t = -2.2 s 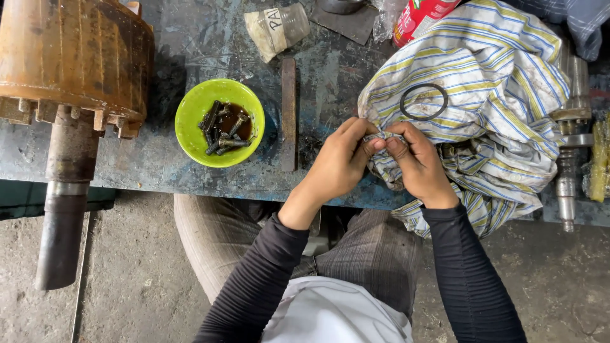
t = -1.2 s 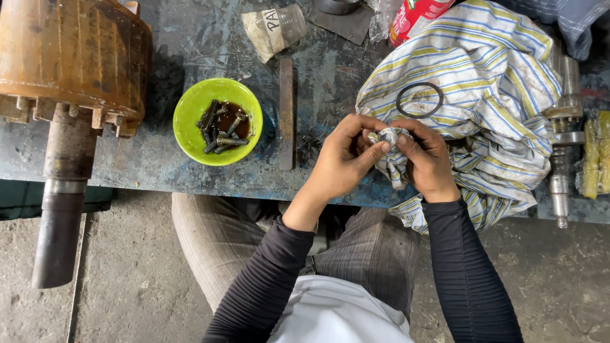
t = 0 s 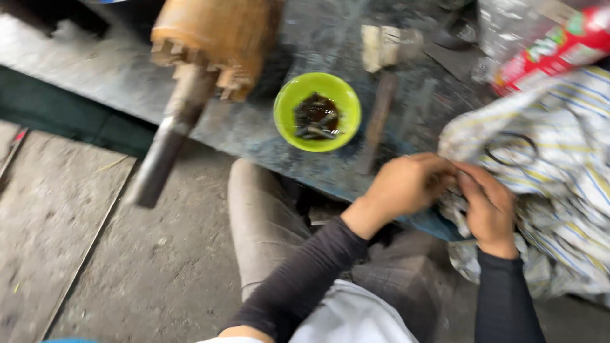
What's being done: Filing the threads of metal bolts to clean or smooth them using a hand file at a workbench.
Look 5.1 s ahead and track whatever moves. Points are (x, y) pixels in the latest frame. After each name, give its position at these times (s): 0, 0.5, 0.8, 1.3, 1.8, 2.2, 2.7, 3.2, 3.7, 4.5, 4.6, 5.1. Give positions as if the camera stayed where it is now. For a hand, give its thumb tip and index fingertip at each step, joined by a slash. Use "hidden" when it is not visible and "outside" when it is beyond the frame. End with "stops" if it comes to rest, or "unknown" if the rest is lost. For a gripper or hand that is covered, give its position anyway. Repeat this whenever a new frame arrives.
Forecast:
striped white cloth: (539, 176) (552, 179) (561, 181) (576, 185) (569, 173) (566, 178) (558, 175) (567, 175) (551, 174) (564, 167) (540, 171) (540, 171)
dark metal bolt: hidden hidden hidden hidden hidden hidden (431, 156) (441, 172) (452, 190) hidden hidden hidden
left hand: (450, 181)/(457, 171) (458, 178)/(467, 165) (457, 169)/(466, 149) (453, 172)/(466, 160) (450, 179)/(462, 162) (450, 178)/(443, 167) (417, 152)/(411, 166) (485, 178)/(468, 181) (450, 198)/(439, 195) (483, 146)/(484, 141) (476, 147)/(483, 135) (298, 121)/(294, 116)

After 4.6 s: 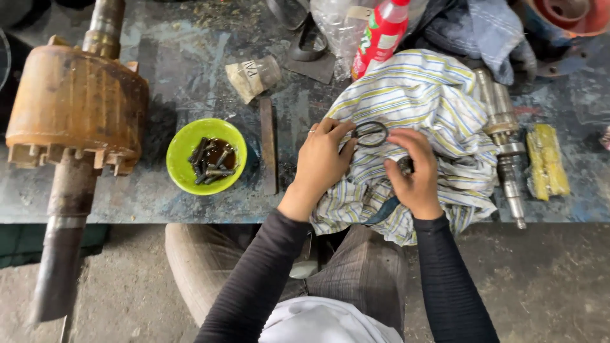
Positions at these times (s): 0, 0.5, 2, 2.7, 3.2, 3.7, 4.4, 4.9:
flat brown hand file: (268, 146) (268, 146) (315, 195) (300, 178) (322, 202) (312, 175) (308, 179) (305, 189)
left hand: (350, 140)/(352, 128) (188, 177)/(182, 173) (286, 187)/(284, 177) (285, 186)/(283, 181) (286, 185)/(283, 179) (291, 186)/(285, 182) stops
right hand: (384, 155)/(386, 135) (287, 181)/(286, 167) (318, 219)/(310, 193) (302, 204)/(294, 179) (325, 229)/(318, 202) (314, 198)/(306, 178) (311, 203)/(302, 183) (310, 214)/(301, 194)

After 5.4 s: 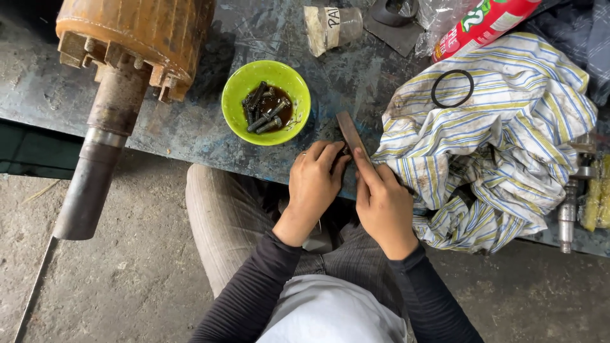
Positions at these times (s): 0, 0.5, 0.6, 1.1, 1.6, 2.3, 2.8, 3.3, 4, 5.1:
dark metal bolt: hidden hidden hidden hidden (352, 148) (340, 147) (336, 151) (351, 117) hidden (357, 110)
flat brown hand file: (358, 150) (354, 146) (351, 141) (357, 150) (385, 193) (383, 151) (346, 148) (371, 128) (361, 108) (373, 108)
left hand: (347, 158)/(342, 150) (347, 158)/(344, 155) (346, 158)/(343, 154) (346, 155)/(346, 150) (346, 152)/(344, 146) (339, 160)/(336, 150) (337, 156)/(331, 153) (344, 123)/(345, 113) (346, 113)/(351, 105) (351, 112)/(353, 104)
right hand: (361, 175)/(356, 153) (356, 168)/(350, 146) (354, 166)/(348, 143) (360, 176)/(355, 154) (389, 224)/(388, 197) (389, 172)/(385, 147) (350, 171)/(345, 150) (370, 143)/(366, 120) (359, 129)/(360, 106) (373, 132)/(373, 110)

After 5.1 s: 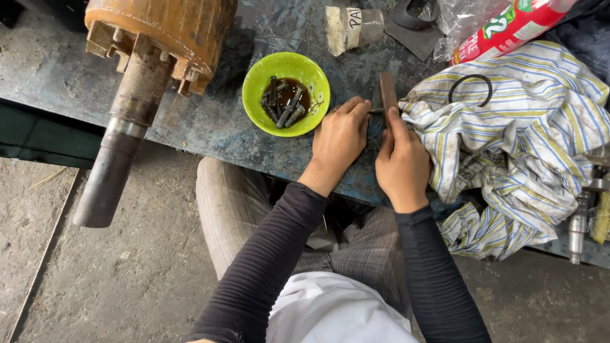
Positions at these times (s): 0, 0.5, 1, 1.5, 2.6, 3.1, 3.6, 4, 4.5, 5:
dark metal bolt: (374, 111) (374, 112) (372, 119) (369, 127) (358, 127) (358, 127) (354, 128) hidden hidden hidden
flat brown hand file: (391, 111) (393, 113) (387, 112) (392, 156) (425, 137) (395, 117) (370, 166) (358, 119) (371, 163) (366, 165)
left hand: (368, 114)/(370, 106) (368, 114)/(370, 106) (368, 115)/(370, 106) (367, 132)/(363, 124) (357, 129)/(348, 124) (354, 133)/(350, 124) (350, 131)/(347, 125) (345, 133)/(349, 123) (348, 133)/(349, 127) (348, 131)/(347, 129)
right hand: (389, 134)/(390, 112) (390, 133)/(392, 112) (384, 135)/(387, 114) (390, 178)/(392, 152) (415, 180)/(427, 145) (391, 144)/(395, 118) (371, 197)/(371, 172) (358, 145)/(357, 123) (365, 190)/(366, 169) (360, 193)/(361, 169)

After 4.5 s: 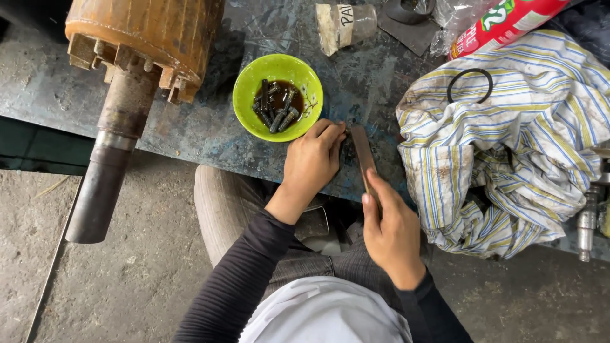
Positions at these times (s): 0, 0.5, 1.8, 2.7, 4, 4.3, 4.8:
flat brown hand file: (368, 166) (363, 167) (377, 172) (383, 163) (370, 156) (386, 111) (378, 161)
left hand: (344, 134)/(345, 128) (344, 133)/(343, 130) (357, 141)/(351, 128) (355, 140)/(351, 127) (354, 133)/(348, 132) (357, 137)/(349, 125) (351, 133)/(349, 124)
right hand: (363, 194)/(363, 172) (358, 197)/(358, 172) (380, 196)/(381, 173) (383, 184)/(383, 161) (369, 179)/(368, 157) (387, 134)/(389, 109) (379, 184)/(381, 162)

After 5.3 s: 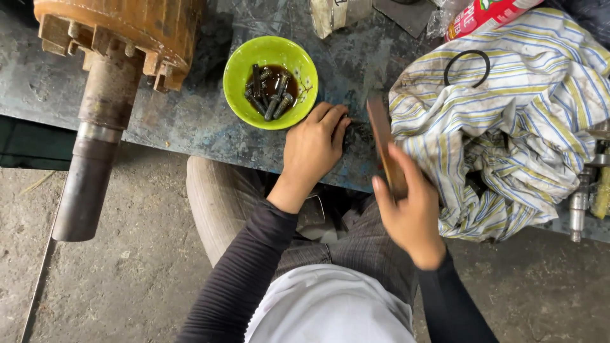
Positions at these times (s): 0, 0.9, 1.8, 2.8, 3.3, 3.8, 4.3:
dark metal bolt: (352, 119) (348, 123) (347, 124) (355, 123) (391, 154) (357, 148) (367, 145)
flat brown hand file: (385, 145) (375, 154) (360, 124) (387, 160) (400, 146) (405, 151) (395, 148)
left hand: (347, 120)/(344, 110) (346, 128)/(346, 116) (345, 123)/(346, 117) (347, 131)/(345, 116) (374, 149)/(389, 142) (356, 153)/(363, 134) (361, 150)/(362, 141)
right hand: (379, 184)/(391, 154) (377, 182)/(383, 149) (359, 158)/(360, 126) (389, 187)/(389, 156) (397, 179)/(410, 147) (404, 189)/(416, 158) (402, 181)/(403, 154)

